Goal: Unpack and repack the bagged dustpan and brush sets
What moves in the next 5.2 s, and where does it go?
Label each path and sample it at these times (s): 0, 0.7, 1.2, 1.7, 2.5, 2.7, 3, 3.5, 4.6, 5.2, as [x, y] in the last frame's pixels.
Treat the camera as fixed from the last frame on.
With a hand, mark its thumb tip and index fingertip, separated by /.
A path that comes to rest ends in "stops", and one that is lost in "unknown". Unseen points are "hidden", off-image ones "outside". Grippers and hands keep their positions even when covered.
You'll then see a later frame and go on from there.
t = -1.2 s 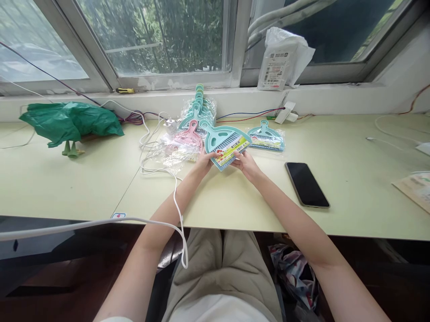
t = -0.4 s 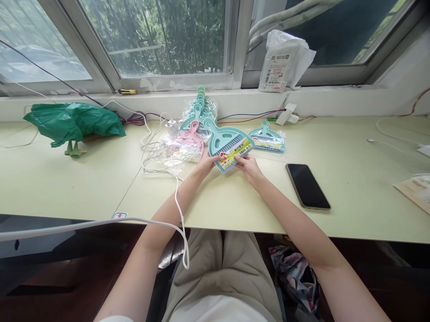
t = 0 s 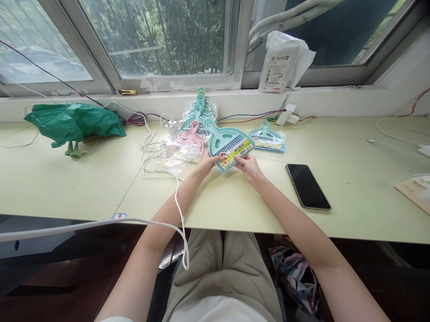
clear plastic bag: [176, 152] [176, 152] [176, 152] [180, 144] [189, 139] [189, 137] [191, 137] [201, 135] [203, 131] [217, 127]
left hand: [225, 159]/[221, 143] [221, 157]/[221, 143] [208, 143]/[203, 136] [203, 151]/[200, 147] [200, 153]/[205, 141] [198, 152]/[200, 138] [198, 152]/[199, 137] [208, 151]/[216, 138] [194, 139]/[168, 134] [206, 138]/[204, 131]
right hand: [234, 156]/[235, 154] [234, 155]/[236, 153] [236, 155]/[238, 153] [238, 154]/[240, 152] [236, 157]/[236, 153] [237, 157]/[237, 153] [238, 156]/[239, 152] [234, 157]/[236, 154] [239, 151]/[241, 149] [241, 151]/[242, 148]

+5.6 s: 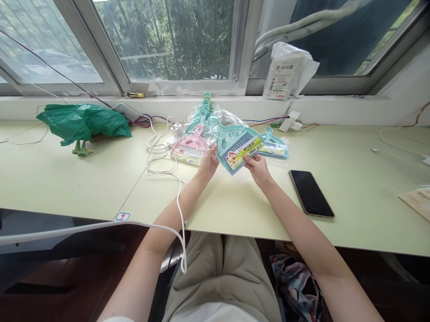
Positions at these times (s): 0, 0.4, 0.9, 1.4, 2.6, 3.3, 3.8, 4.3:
teal dustpan and brush set: [238, 145] [237, 145] [239, 145] [239, 143] [241, 141] [233, 152] stops
clear plastic bag: [226, 131] [229, 134] [231, 133] [233, 131] [240, 132] [224, 147] stops
left hand: [217, 145]/[220, 141] [226, 149]/[228, 143] [233, 155]/[233, 149] [234, 159]/[235, 151] [237, 156]/[223, 142] [229, 159]/[234, 151] [228, 158]/[229, 159] [233, 163]/[237, 159]
right hand: [244, 155]/[245, 153] [243, 155]/[244, 153] [243, 155]/[246, 154] [245, 154]/[246, 152] [248, 152]/[250, 150] [235, 161]/[237, 158] stops

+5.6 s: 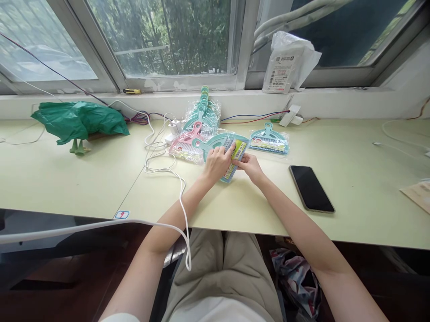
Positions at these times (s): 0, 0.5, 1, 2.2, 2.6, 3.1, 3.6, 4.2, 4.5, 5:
teal dustpan and brush set: [226, 151] [227, 150] [240, 140] [224, 147] [225, 147] [236, 142] [239, 139] stops
clear plastic bag: [218, 148] [220, 146] [235, 132] [222, 141] [224, 144] [236, 139] stops
left hand: [229, 157]/[234, 144] [231, 156]/[236, 143] [221, 143]/[191, 130] [211, 140]/[229, 141] [218, 146]/[233, 148] [214, 141]/[227, 139] [233, 150]/[231, 145] [234, 157]/[233, 149] stops
right hand: [231, 160]/[233, 157] [231, 160]/[233, 156] [244, 150]/[247, 147] [235, 157]/[237, 148] [234, 158]/[234, 153] [241, 152]/[243, 150] stops

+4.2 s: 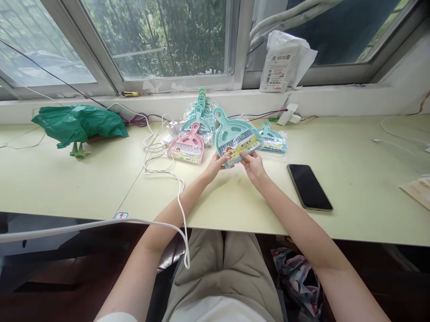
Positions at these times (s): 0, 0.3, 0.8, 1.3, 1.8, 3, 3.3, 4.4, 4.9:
teal dustpan and brush set: [236, 139] [236, 139] [236, 139] [235, 139] [225, 141] [221, 145] [221, 145] [227, 146] [231, 146]
clear plastic bag: [236, 139] [236, 139] [236, 139] [235, 139] [225, 143] [223, 145] [222, 146] [227, 146] [231, 146]
left hand: [231, 157]/[230, 149] [230, 157]/[229, 150] [230, 157]/[229, 150] [230, 158]/[229, 150] [217, 154]/[217, 145] [213, 155]/[215, 148] [213, 156]/[215, 149] [218, 160]/[222, 155] [221, 161]/[226, 157]
right hand: [241, 152]/[245, 149] [241, 151]/[244, 149] [241, 152]/[244, 149] [241, 152]/[243, 149] [246, 155]/[240, 151] [248, 155]/[246, 152] [248, 156]/[245, 152] [247, 150]/[247, 151] [250, 148]/[251, 149]

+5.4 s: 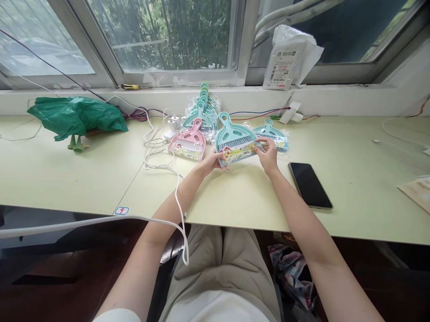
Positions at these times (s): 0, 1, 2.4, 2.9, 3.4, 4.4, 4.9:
teal dustpan and brush set: [236, 141] [244, 136] [236, 138] [236, 140] [238, 147] [264, 136] [274, 132]
clear plastic bag: [236, 141] [244, 136] [236, 138] [236, 140] [238, 147] [264, 136] [274, 132]
left hand: [225, 160]/[228, 151] [235, 154]/[234, 144] [225, 148]/[224, 146] [222, 149]/[224, 147] [225, 152]/[227, 150] [234, 154]/[231, 146] [236, 159]/[240, 158]
right hand: [253, 146]/[256, 141] [259, 148]/[261, 143] [249, 146]/[251, 142] [246, 149]/[251, 141] [246, 155]/[247, 152] unknown

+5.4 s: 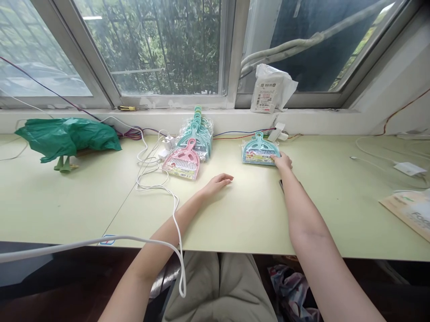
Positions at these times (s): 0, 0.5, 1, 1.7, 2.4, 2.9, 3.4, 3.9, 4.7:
bagged pink dustpan and brush set: [183, 162] [183, 162] [182, 160] [207, 176] [228, 171] stops
left hand: [231, 181]/[234, 179] [227, 179]/[231, 178] [198, 171]/[193, 158] [197, 168]/[191, 158] [200, 167]/[199, 160] [191, 166]/[196, 159] [186, 153]/[191, 146] [191, 146]/[194, 146] [194, 147]/[199, 144]
right hand: [272, 155]/[277, 153] [269, 155]/[276, 150] [267, 156]/[275, 152] [246, 162]/[245, 163] [245, 167]/[243, 167] stops

